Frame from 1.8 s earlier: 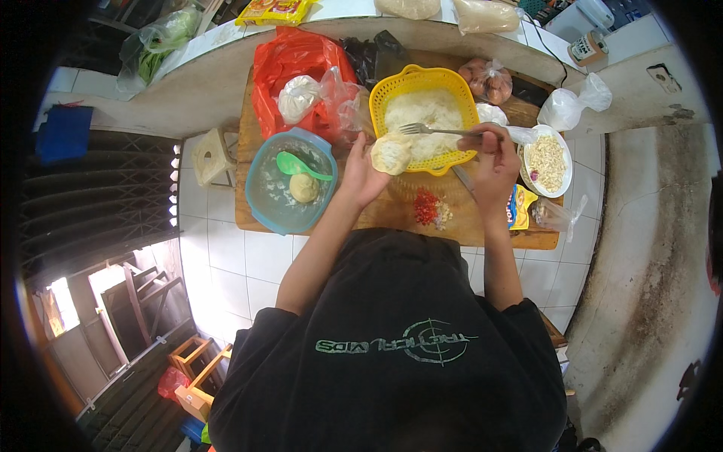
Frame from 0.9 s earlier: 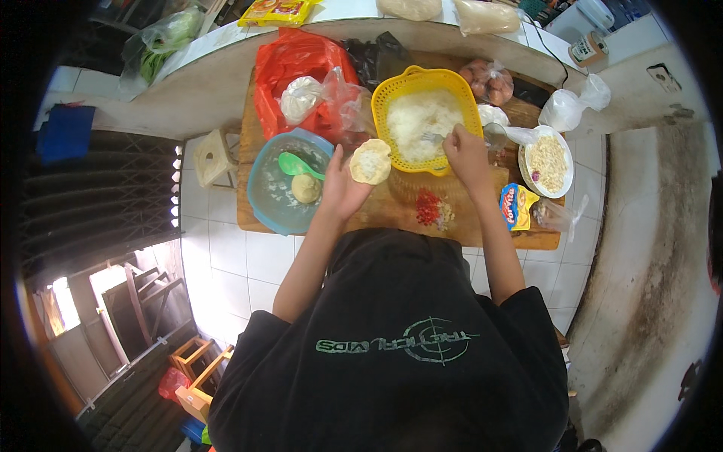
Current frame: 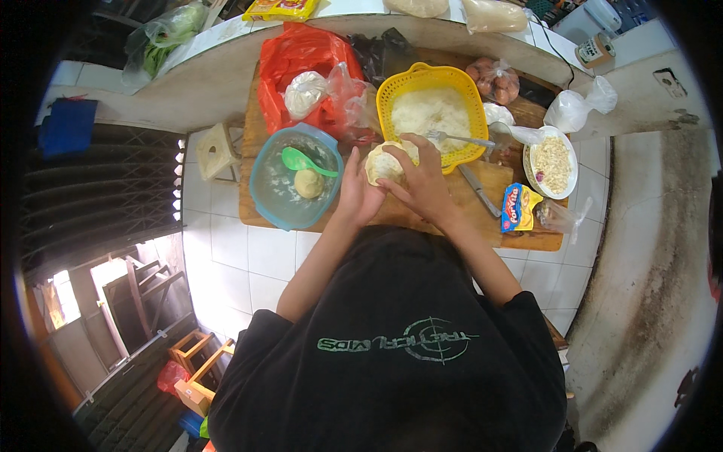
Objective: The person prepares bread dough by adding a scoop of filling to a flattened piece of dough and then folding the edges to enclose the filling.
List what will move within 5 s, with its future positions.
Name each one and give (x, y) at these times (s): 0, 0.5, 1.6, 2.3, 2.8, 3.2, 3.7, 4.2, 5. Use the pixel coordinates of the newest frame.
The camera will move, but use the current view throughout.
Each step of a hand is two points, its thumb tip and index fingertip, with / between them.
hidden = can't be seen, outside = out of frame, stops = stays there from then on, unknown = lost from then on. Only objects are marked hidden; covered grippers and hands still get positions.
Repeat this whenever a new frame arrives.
flattened dough round with filling: (386, 164) (388, 169) (389, 169) (376, 168) stops
left hand: (354, 149)/(387, 145) (359, 151)/(395, 146) (360, 149)/(397, 146) (343, 153)/(378, 147) (339, 155)/(375, 149) unknown
right hand: (383, 181)/(388, 150) (388, 181)/(392, 147) (394, 179)/(387, 165) (466, 141)/(468, 138) (464, 125)/(464, 126) (472, 128)/(473, 131) (470, 131)/(476, 133) (474, 132)/(478, 133) (467, 146)/(472, 146)

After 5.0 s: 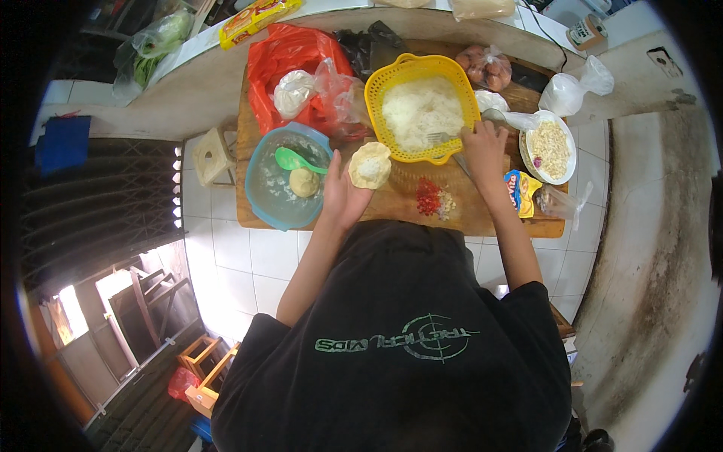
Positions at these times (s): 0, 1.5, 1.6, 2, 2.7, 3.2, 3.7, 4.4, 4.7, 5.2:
metal fork: (451, 137) (445, 140) (443, 140) (457, 127) (459, 122) (445, 129) (454, 125) (467, 119) (448, 136) (447, 131)
right hand: (463, 136)/(468, 136) (457, 138)/(460, 139) (456, 138)/(460, 139) (470, 127)/(474, 128) (471, 126)/(477, 125) (460, 133)/(464, 131) (469, 133)/(468, 129) (479, 128)/(480, 125) (462, 138)/(463, 135) (461, 134)/(461, 132)

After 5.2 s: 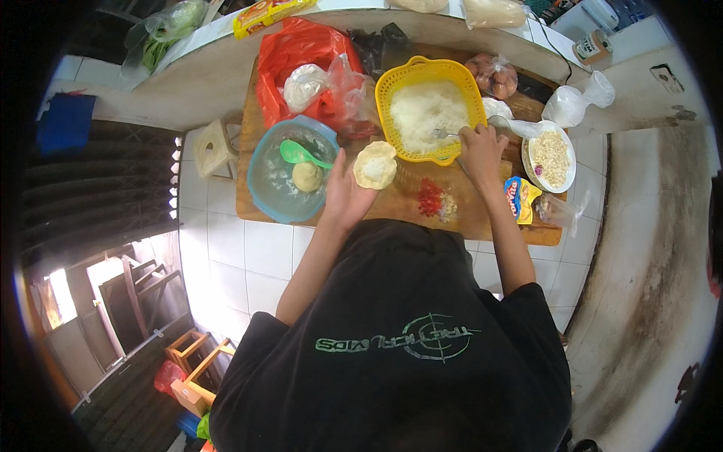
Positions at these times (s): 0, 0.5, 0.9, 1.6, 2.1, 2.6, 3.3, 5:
metal fork: (452, 133) (453, 129) (465, 125) (460, 131) (448, 137) (444, 138) (442, 139) (444, 128)
right hand: (465, 138)/(465, 136) (465, 133)/(466, 130) (474, 131)/(475, 129) (469, 136)/(470, 133) (460, 141)/(461, 140) (454, 141)/(454, 140) (451, 142)/(452, 143) (454, 133)/(454, 131)

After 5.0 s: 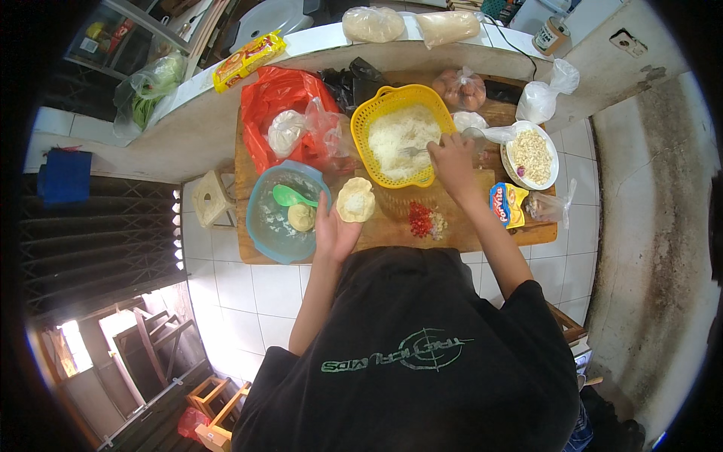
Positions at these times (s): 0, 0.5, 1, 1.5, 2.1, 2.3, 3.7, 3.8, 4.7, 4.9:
flattened dough round with filling: hidden (353, 198) (355, 196) (356, 194) (371, 177) (372, 177) (371, 175) (371, 175) (374, 181) (377, 186)
metal fork: (421, 150) (419, 148) (417, 153) (428, 136) (398, 163) (395, 162) (395, 170) (397, 172) (421, 149) (432, 153)
right hand: (432, 153)/(432, 151) (431, 149)/(431, 147) (424, 154)/(423, 153) (444, 139)/(445, 134) (426, 171)/(416, 160) (425, 170)/(416, 160) (435, 185)/(413, 168) (439, 184)/(412, 169) (455, 175)/(436, 152) (457, 166)/(449, 154)

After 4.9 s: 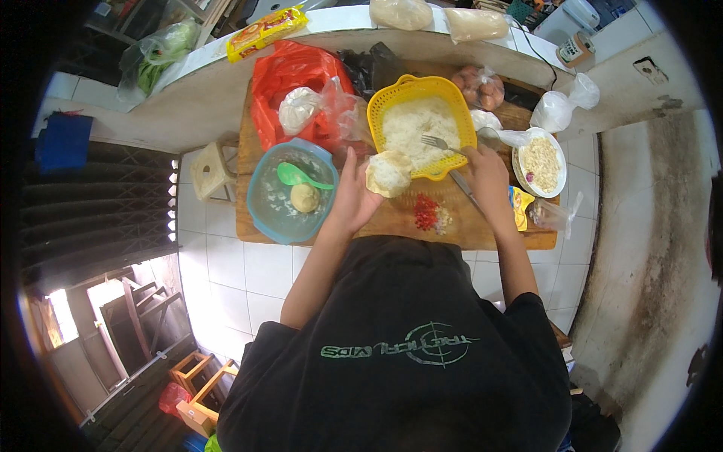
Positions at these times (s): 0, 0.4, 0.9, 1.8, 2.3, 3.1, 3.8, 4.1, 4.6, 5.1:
flattened dough round with filling: (389, 174) (392, 181) (388, 182) (389, 180) (385, 178) (394, 178) (380, 177) (375, 177) (370, 180) (366, 184)
metal fork: (451, 148) (426, 149) (449, 146) stops
right hand: (470, 164)/(464, 151) (434, 147)/(429, 137) (400, 179)/(394, 173) (399, 177)/(396, 166) (389, 186)/(390, 172) (410, 172)/(411, 166) (422, 176)/(416, 168) (446, 175)/(445, 168) (422, 198)/(421, 191) (417, 199)/(421, 194)

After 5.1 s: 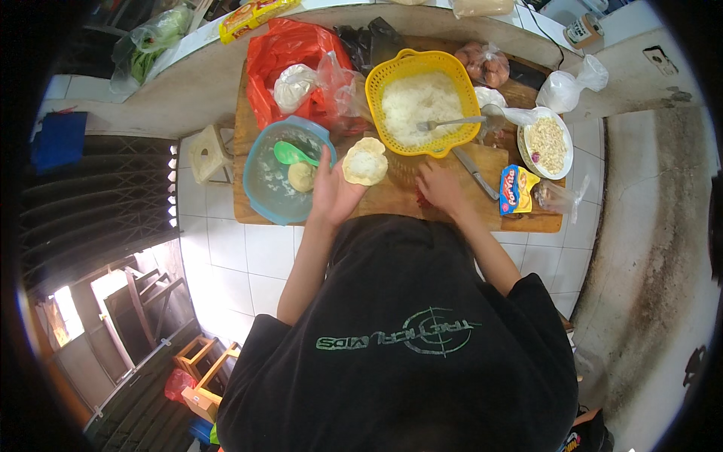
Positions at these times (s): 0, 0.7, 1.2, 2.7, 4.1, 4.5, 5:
flattened dough round with filling: (365, 162) (384, 164) (384, 161) (385, 154) (393, 160) (388, 158) hidden
left hand: (325, 146)/(366, 141) (348, 141)/(394, 142) (349, 138)/(394, 138) (343, 140)/(386, 129) (349, 138)/(397, 135) (345, 140)/(390, 134) unknown
right hand: (419, 177)/(423, 172) (396, 173)/(391, 160) (396, 175)/(391, 163) (405, 167)/(402, 142) (419, 139)/(418, 134) (441, 110)/(440, 105) (407, 145)/(414, 133)

